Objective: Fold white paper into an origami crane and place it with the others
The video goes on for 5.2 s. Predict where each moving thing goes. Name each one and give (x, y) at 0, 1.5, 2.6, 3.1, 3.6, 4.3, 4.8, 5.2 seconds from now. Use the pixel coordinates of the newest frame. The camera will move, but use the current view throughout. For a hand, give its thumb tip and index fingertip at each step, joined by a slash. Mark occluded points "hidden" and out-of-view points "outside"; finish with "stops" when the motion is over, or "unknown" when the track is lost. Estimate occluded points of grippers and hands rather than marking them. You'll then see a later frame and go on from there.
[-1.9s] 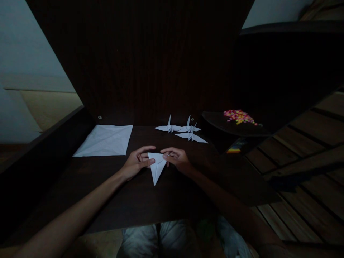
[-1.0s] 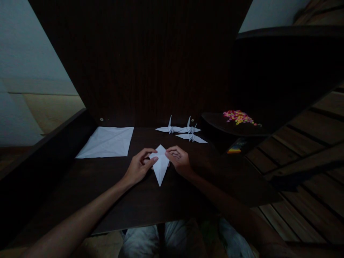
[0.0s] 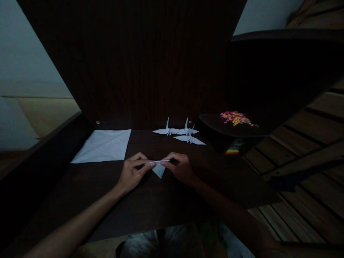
partly folded white origami paper: (160, 167) (157, 174) (154, 170) (159, 168) (158, 165) (156, 167) stops
left hand: (155, 164)/(156, 164) (153, 167)/(156, 157) (153, 161)/(151, 155) (153, 162)/(153, 158) (151, 159)/(148, 155) (150, 168)/(154, 164) (150, 178)/(152, 169) (150, 176)/(151, 168)
right hand: (161, 162)/(162, 164) (167, 165)/(162, 154) (164, 166)/(161, 155) (167, 159)/(166, 151) (165, 156)/(165, 154) (164, 162)/(160, 163) (165, 175)/(161, 162) (166, 176)/(161, 162)

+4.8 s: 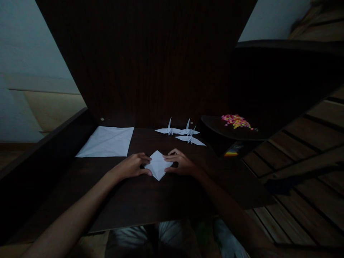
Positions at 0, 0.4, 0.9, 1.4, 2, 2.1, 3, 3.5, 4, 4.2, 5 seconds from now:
left hand: (152, 175)/(153, 166) (151, 172)/(153, 165) (150, 168)/(150, 167) (148, 164)/(155, 152) (148, 165)/(153, 146) (148, 165)/(153, 146) (150, 160)/(152, 150) (153, 159)/(153, 150) (155, 158)/(154, 151) (153, 157)/(152, 152) (149, 155)/(146, 152)
right hand: (166, 172)/(162, 160) (166, 174)/(162, 160) (166, 167)/(161, 160) (166, 169)/(162, 158) (167, 163)/(161, 154) (167, 163)/(161, 154) (165, 158)/(163, 156) (168, 157)/(166, 152) (167, 156)/(168, 153) (166, 158)/(164, 154) (164, 161)/(156, 153)

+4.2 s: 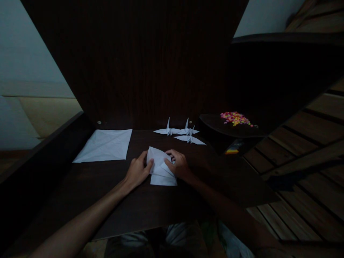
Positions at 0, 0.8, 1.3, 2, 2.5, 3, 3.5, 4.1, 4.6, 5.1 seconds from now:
partly folded white origami paper: (162, 168) (155, 170) (156, 174) (160, 171) (159, 181) (158, 185) (154, 187) (156, 190) (158, 192) (158, 193)
left hand: (153, 159)/(152, 153) (148, 157)/(145, 154) (150, 157)/(152, 160) (152, 156)/(152, 153) (156, 159)/(158, 159) (157, 160)/(159, 162) (156, 160)/(157, 161) (155, 160)/(159, 163) (158, 164)/(160, 163) (161, 165)/(161, 167)
right hand: (166, 159)/(164, 155) (164, 163)/(156, 154) (163, 164)/(156, 156) (164, 161)/(160, 152) (163, 159)/(163, 156) (161, 162)/(160, 160) (161, 161)/(159, 161) (160, 162)/(163, 163) stops

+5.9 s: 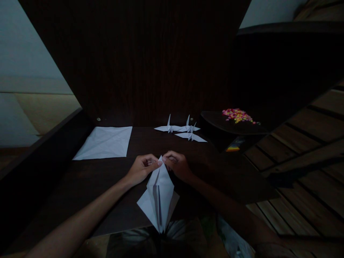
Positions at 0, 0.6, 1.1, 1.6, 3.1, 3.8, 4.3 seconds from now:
partly folded white origami paper: (159, 194) (160, 197) (157, 200) (155, 202) (156, 194) (159, 193) (159, 191)

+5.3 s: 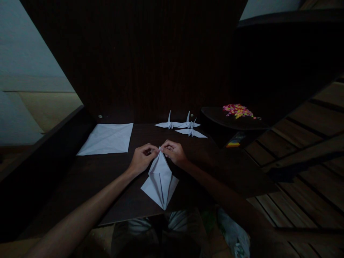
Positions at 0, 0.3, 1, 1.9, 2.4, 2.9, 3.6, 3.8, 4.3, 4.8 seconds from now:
partly folded white origami paper: (160, 179) (158, 172) (159, 167) (157, 173) (159, 170) (159, 168) (160, 170) (160, 169) (159, 165) (159, 164)
left hand: (159, 151)/(158, 153) (157, 144)/(156, 145) (158, 142)/(157, 142) (158, 145)/(157, 145) (156, 142)/(155, 143) (155, 140)/(155, 140) (155, 142)/(155, 142) stops
right hand: (160, 149)/(162, 150) (157, 142)/(159, 143) (159, 142)/(160, 143) (158, 145)/(159, 147) (158, 144)/(158, 145) (158, 144)/(159, 144) (159, 144)/(159, 146) (159, 144)/(158, 146) (161, 141)/(160, 144) (159, 142)/(160, 143)

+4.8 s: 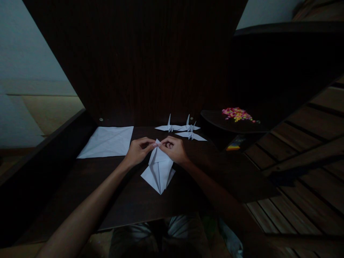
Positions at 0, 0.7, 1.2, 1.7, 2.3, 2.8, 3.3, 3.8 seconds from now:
left hand: (157, 145)/(158, 145) (156, 145)/(156, 145) (159, 148)/(160, 149) (160, 149)/(161, 149) (160, 149)/(161, 150) (159, 148)/(161, 148) (161, 149)/(162, 151) (159, 147)/(159, 149)

